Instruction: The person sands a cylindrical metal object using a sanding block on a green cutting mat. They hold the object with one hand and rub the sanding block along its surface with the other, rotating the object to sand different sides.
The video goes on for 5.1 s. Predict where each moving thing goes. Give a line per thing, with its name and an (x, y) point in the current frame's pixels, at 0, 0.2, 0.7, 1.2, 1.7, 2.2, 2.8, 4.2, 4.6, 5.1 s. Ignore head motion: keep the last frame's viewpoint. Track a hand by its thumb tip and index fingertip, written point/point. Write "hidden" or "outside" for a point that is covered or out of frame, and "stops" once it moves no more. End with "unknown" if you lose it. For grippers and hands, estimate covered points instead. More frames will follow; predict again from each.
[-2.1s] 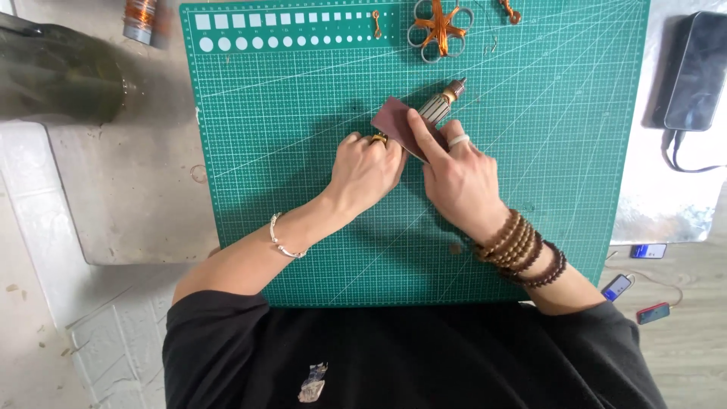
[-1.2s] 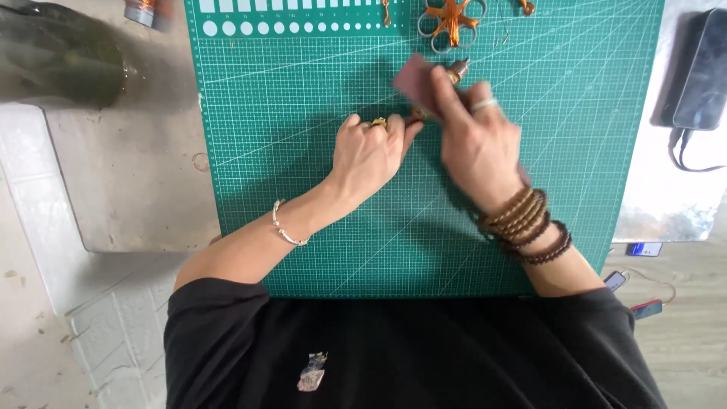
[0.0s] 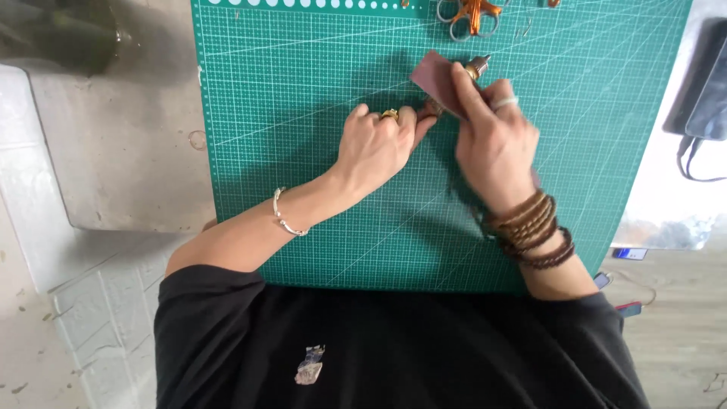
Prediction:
cylindrical metal motor rotor: (449, 93) (449, 94) (423, 79) (435, 117) (444, 107) (444, 106) stops
folded maroon sandpaper strip: (441, 84) (439, 86) (548, 94) (508, 101) (438, 113) (430, 107) (440, 99) (423, 114) (443, 98) (424, 114)
left hand: (435, 120)/(400, 134) (433, 121)/(399, 138) (394, 92)/(370, 130) (421, 146)/(384, 151) (425, 135)/(399, 140) (427, 137)/(399, 145) (425, 135)/(399, 149) (422, 139)/(394, 156) (426, 135)/(398, 149) (420, 135)/(395, 151)
right hand: (476, 103)/(461, 68) (481, 105)/(460, 71) (550, 118)/(556, 76) (519, 125)/(514, 93) (471, 131)/(458, 100) (478, 117)/(447, 96) (468, 122)/(450, 93) (461, 126)/(438, 105) (472, 120)/(459, 88) (456, 130)/(435, 103)

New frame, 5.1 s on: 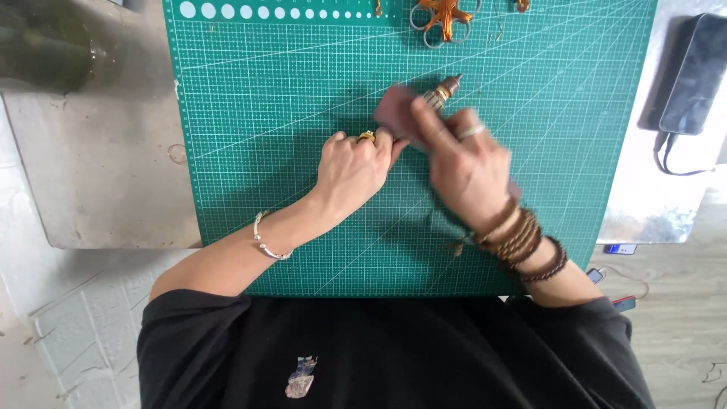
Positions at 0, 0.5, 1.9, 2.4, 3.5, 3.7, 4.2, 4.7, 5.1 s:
folded maroon sandpaper strip: (403, 117) (397, 127) (457, 78) (441, 102) (447, 102) (461, 98) (442, 120) (462, 106) (440, 121)
left hand: (400, 138)/(377, 155) (395, 144)/(378, 163) (411, 143)/(378, 158) (403, 139)/(383, 140) (400, 140)/(382, 146) (401, 140)/(384, 148) (401, 144)/(384, 151) stops
right hand: (436, 133)/(414, 106) (430, 145)/(409, 119) (482, 105)/(477, 67) (465, 134)/(450, 94) (443, 129)/(422, 97) (455, 125)/(437, 84) (436, 144)/(415, 110) (456, 134)/(437, 94) (437, 140)/(408, 108)

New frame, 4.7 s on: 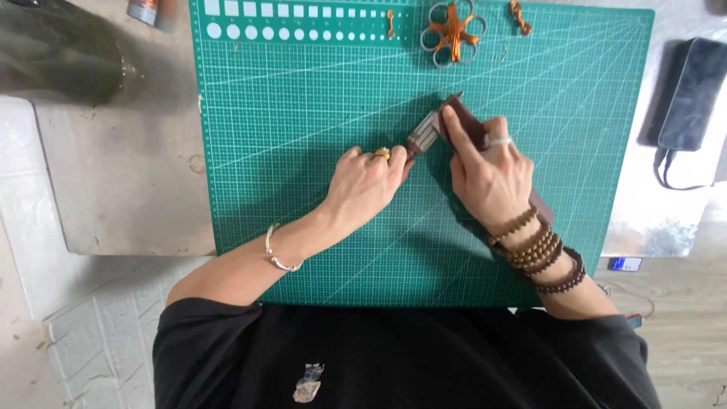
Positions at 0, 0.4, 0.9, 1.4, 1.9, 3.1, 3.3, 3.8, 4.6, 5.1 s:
folded maroon sandpaper strip: (469, 124) (449, 137) (454, 123) (459, 119) (465, 114) (454, 124) (442, 140) (428, 140) (430, 142) (444, 132)
right hand: (463, 149)/(446, 112) (445, 155)/(418, 125) (449, 145)/(428, 113) (458, 135)/(440, 104) (461, 135)/(441, 99) (446, 149)/(426, 112) (439, 158)/(413, 132) (435, 166)/(408, 134) (442, 157)/(408, 131) (449, 150)/(426, 119)

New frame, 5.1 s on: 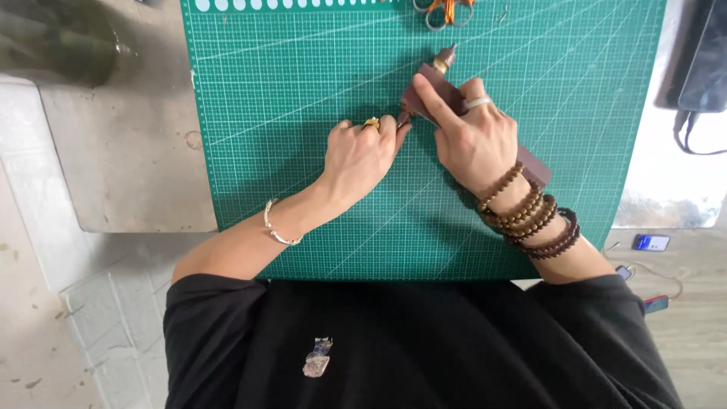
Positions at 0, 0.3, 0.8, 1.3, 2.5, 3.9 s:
cylindrical metal motor rotor: (424, 87) (421, 87) (419, 82) (412, 81) (414, 81) (405, 89)
folded maroon sandpaper strip: (441, 92) (452, 79) (528, 49) (468, 60) (437, 74) (462, 84)
left hand: (409, 126)/(382, 142) (412, 124)/(382, 143) (410, 119)/(379, 138) (401, 114)/(382, 114) (399, 116)/(375, 135) (387, 97)/(375, 84)
right hand: (448, 113)/(420, 79) (456, 90)/(429, 60) (517, 62)/(534, 6) (461, 80)/(451, 46) (441, 99)/(410, 65) (458, 88)/(417, 86)

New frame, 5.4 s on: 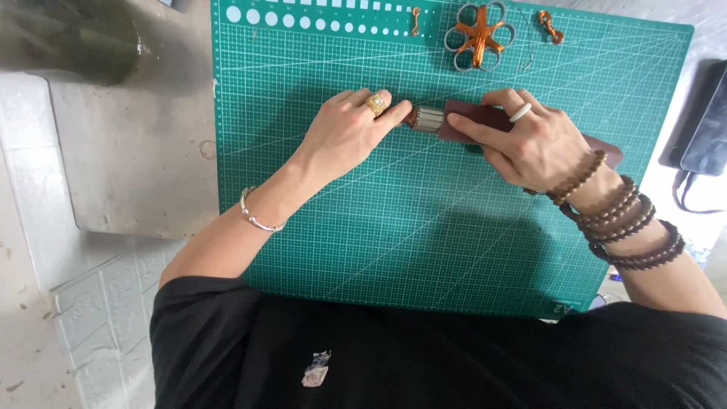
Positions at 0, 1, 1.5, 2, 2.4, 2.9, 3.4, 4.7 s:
folded maroon sandpaper strip: (483, 119) (484, 117) (484, 116) (478, 113) (488, 114) (493, 111) (488, 110) (448, 110)
right hand: (485, 143)/(455, 116) (479, 141)/(454, 114) (475, 139)/(454, 111) (470, 138)/(450, 109) (475, 135)/(458, 110) (480, 137)/(463, 107) (472, 133)/(457, 107) (431, 122)/(414, 111)

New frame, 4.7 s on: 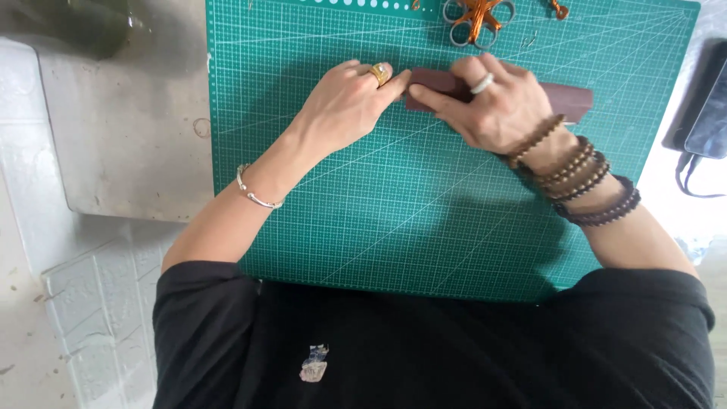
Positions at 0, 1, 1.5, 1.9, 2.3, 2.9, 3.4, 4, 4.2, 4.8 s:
cylindrical metal motor rotor: hidden hidden (416, 87) (415, 86) (429, 86) (418, 85) (422, 87) (414, 86) (434, 83) (418, 83)
folded maroon sandpaper strip: (449, 86) (457, 81) (459, 80) (457, 80) (473, 81) (460, 80) (465, 80) (457, 82) (488, 77) (461, 80)
left hand: (380, 84)/(405, 70) (395, 87)/(405, 71) (400, 88)/(406, 72) (399, 86)/(408, 71) (397, 89)/(406, 72) (402, 86)/(407, 73) (402, 87)/(402, 78) (397, 86)/(408, 69) stops
right hand: (431, 99)/(413, 87) (444, 95)/(427, 82) (450, 100)/(430, 81) (444, 101)/(426, 81) (461, 102)/(443, 77) (447, 102)/(432, 77) (454, 105)/(437, 78) (444, 95)/(424, 80) (472, 94)/(458, 74) (434, 91)/(433, 79)

